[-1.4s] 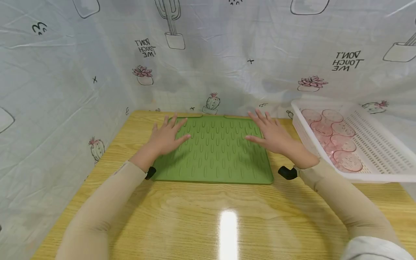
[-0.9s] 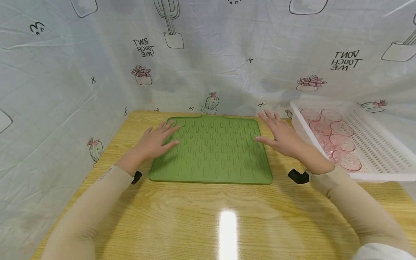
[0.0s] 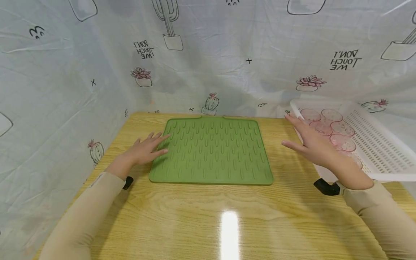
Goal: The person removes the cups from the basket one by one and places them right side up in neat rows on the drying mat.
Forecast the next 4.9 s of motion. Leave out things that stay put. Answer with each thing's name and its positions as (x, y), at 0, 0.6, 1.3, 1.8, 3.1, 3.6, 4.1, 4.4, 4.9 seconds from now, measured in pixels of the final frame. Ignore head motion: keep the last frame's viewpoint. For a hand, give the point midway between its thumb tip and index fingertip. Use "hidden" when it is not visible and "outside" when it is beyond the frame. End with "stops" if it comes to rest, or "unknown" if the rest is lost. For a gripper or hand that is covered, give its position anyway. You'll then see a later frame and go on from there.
clear pink cup: (343, 144) (343, 144) (343, 144) (343, 144) hidden hidden hidden (342, 133) (345, 129)
right hand: (283, 128) (313, 129) (345, 130) (349, 138) unknown

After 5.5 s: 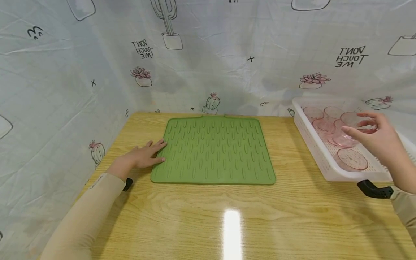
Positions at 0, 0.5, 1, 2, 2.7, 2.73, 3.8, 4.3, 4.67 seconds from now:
clear pink cup: (348, 130) (334, 127) (316, 124) (273, 123) (253, 122) (252, 123) (229, 121) (216, 124) (209, 127)
right hand: (353, 119) (337, 117) (317, 116) (270, 114) (249, 115) (248, 114) (224, 114) (210, 118) (203, 121)

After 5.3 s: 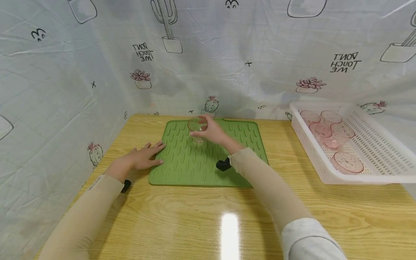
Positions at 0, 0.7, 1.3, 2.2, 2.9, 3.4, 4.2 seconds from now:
right hand: (191, 124) (191, 121) (192, 121) (194, 123) (196, 123) (195, 123) (202, 120)

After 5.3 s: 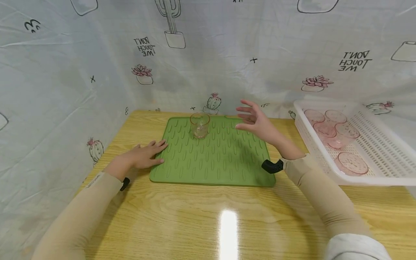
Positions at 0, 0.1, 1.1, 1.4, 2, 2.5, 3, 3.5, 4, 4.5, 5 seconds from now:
clear pink cup: (350, 165) (350, 165) (350, 165) (350, 165) (350, 165) (350, 165) (350, 165) (349, 160) (348, 159) (348, 157) (349, 153)
right hand: (237, 112) (240, 113) (298, 120) (320, 128) (342, 146) (346, 156) stops

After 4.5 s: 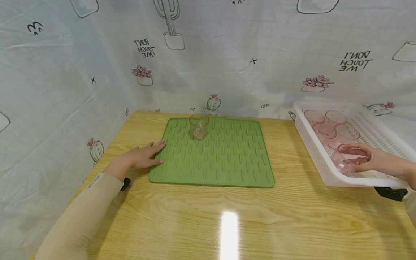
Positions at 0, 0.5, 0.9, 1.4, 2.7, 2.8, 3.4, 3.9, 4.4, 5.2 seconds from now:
clear pink cup: (349, 159) (350, 155) (353, 154) (355, 151) (340, 131) (335, 129) (314, 119) (294, 119) (272, 119) (244, 123)
right hand: (346, 158) (347, 152) (352, 151) (355, 148) (340, 128) (336, 127) (314, 116) (293, 114) (271, 115) (241, 120)

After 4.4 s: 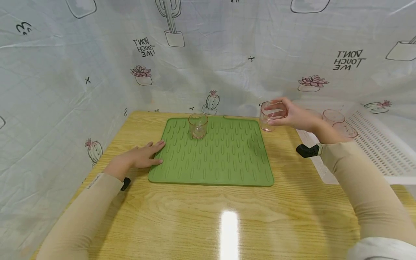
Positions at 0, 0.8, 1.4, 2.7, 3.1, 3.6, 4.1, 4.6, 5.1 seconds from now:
clear pink cup: (271, 116) (243, 121) (233, 125) (224, 126) stops
right hand: (269, 112) (240, 118) (229, 121) (220, 121) (220, 122) (221, 122) (224, 120) (230, 118) (238, 113)

